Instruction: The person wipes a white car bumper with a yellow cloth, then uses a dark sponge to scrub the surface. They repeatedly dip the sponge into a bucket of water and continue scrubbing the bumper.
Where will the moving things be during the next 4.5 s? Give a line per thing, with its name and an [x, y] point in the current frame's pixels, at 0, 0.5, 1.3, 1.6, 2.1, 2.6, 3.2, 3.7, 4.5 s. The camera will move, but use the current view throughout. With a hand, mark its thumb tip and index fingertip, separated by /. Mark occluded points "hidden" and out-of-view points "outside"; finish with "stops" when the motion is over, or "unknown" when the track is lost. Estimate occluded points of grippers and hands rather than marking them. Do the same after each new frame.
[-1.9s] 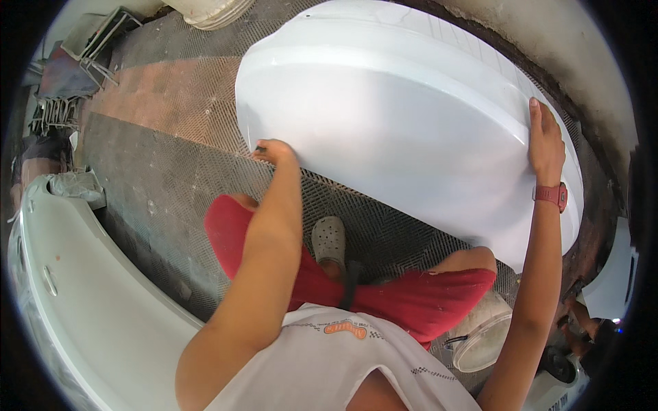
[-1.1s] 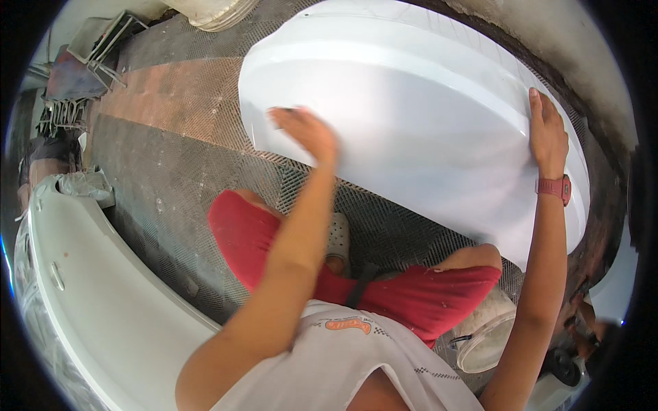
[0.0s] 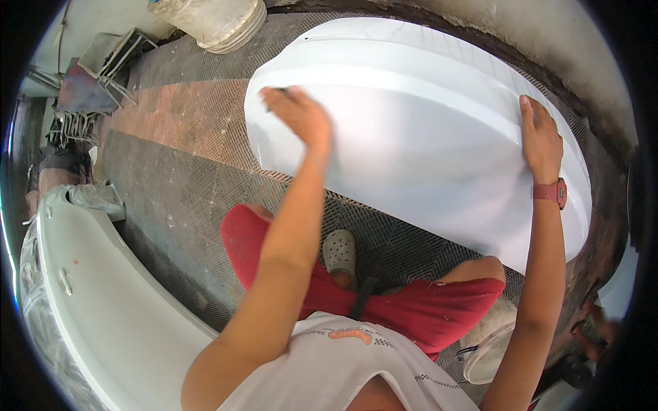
dark sanding sponge: [280, 96] [264, 156] [401, 85] [265, 76] [288, 59] [292, 51] [260, 77] [481, 78] [310, 81]
left hand: [296, 88]/[266, 90] [256, 151]/[260, 159] [417, 105]/[408, 72] [279, 69]/[267, 62] [303, 58]/[289, 52] [316, 49]/[301, 42] [271, 69]/[262, 67] [494, 107]/[487, 80] [336, 86]/[318, 59]

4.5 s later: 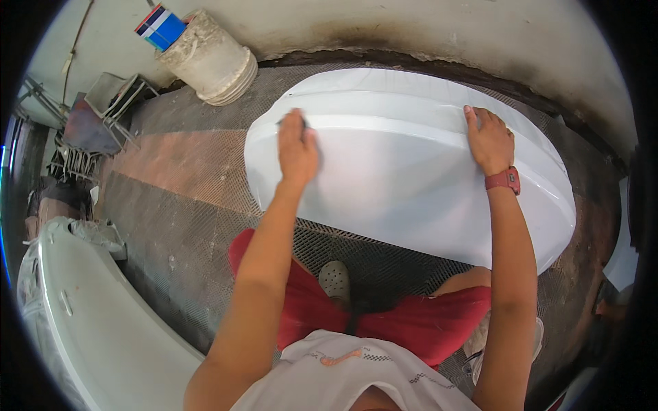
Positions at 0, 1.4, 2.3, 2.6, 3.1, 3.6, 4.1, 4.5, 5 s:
dark sanding sponge: [295, 123] [313, 149] [258, 153] [272, 206] [311, 208] [381, 191] [425, 170] [359, 158] [413, 170]
left hand: [316, 126]/[300, 105] [339, 155]/[308, 140] [265, 146]/[250, 151] [269, 198]/[270, 209] [316, 198]/[296, 206] [403, 202]/[376, 179] [442, 189]/[425, 155] [392, 173]/[365, 147] [429, 196]/[422, 164]
right hand: [469, 112]/[479, 113] [474, 108]/[484, 108] [480, 109]/[492, 108] [478, 109]/[492, 107] [471, 108]/[484, 108] [469, 106]/[482, 107] stops

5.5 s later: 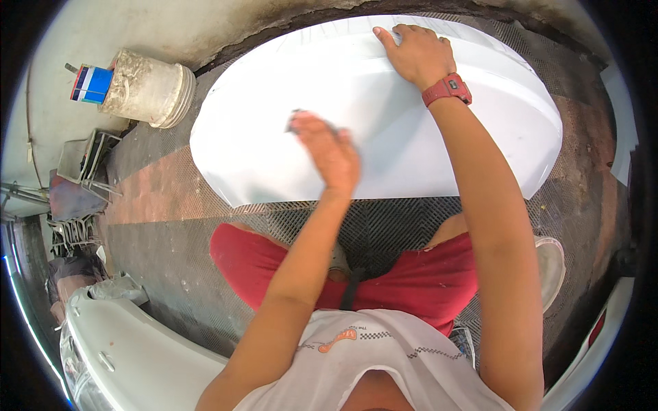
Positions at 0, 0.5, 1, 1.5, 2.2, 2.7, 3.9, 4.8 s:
dark sanding sponge: [308, 125] [417, 134] [519, 265] [503, 225] [415, 98] [387, 83] [314, 128] [408, 99]
left hand: [341, 130]/[308, 113] [416, 160]/[418, 111] [324, 109]/[305, 56] [331, 111]/[309, 57] [379, 129]/[394, 95] [274, 83]/[271, 70] [298, 96]/[280, 69] [289, 91]/[280, 71]
right hand: [378, 33]/[401, 30] [417, 132]/[433, 107] [521, 260]/[526, 252] [501, 263]/[503, 261] [418, 96]/[413, 76] [354, 103]/[382, 72] [302, 157]/[299, 120] [378, 112]/[401, 83]

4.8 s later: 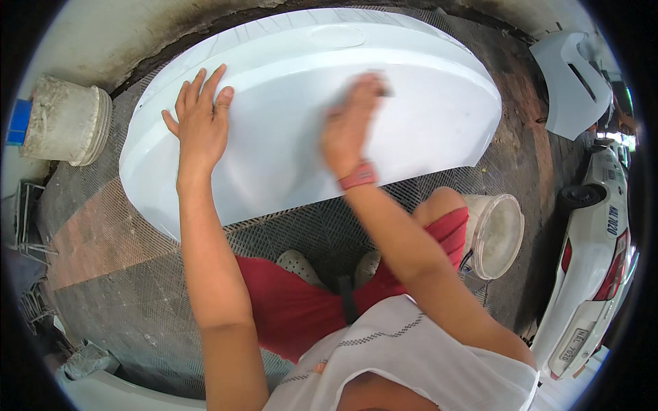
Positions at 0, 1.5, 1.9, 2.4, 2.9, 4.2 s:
dark sanding sponge: [368, 90] [457, 119] [350, 150] [329, 172] [348, 180] [443, 84]
right hand: [334, 107]/[362, 74] [445, 109]/[466, 113] [326, 161]/[355, 133] [305, 177]/[339, 159] [329, 171]/[361, 174] [413, 85]/[453, 76]

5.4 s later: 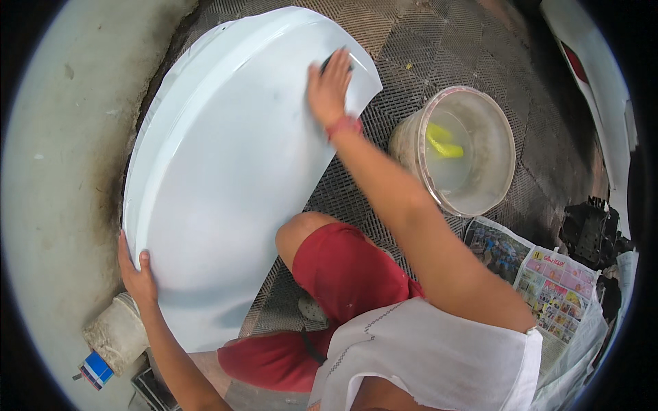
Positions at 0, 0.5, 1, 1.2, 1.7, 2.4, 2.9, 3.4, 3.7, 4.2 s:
dark sanding sponge: [332, 65] [344, 89] [350, 102] [359, 96] [372, 70] [363, 63] [356, 61] [345, 38] [327, 111] [342, 130]
right hand: [310, 69]/[341, 52] [325, 85]/[355, 77] [337, 99]/[361, 95] [349, 89]/[368, 89] [365, 57]/[377, 64] [352, 56]/[368, 54] [343, 58]/[363, 53] [329, 34]/[349, 27] [309, 113]/[337, 93] [328, 125]/[351, 117]

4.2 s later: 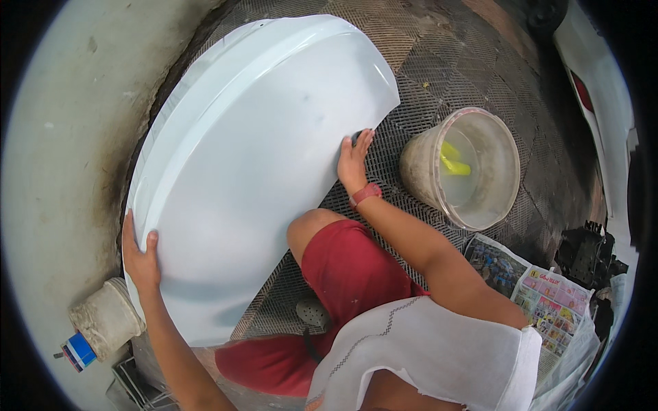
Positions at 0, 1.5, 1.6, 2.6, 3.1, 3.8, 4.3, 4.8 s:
dark sanding sponge: [359, 139] [363, 92] [355, 88] [349, 22] [346, 49] [387, 63] [202, 138] [210, 118]
right hand: [346, 132]/[368, 128] [337, 86]/[365, 86] [329, 80]/[359, 77] [331, 21]/[343, 12] [323, 50]/[349, 37] [377, 54]/[387, 53] [202, 172]/[187, 135] [209, 151]/[198, 119]

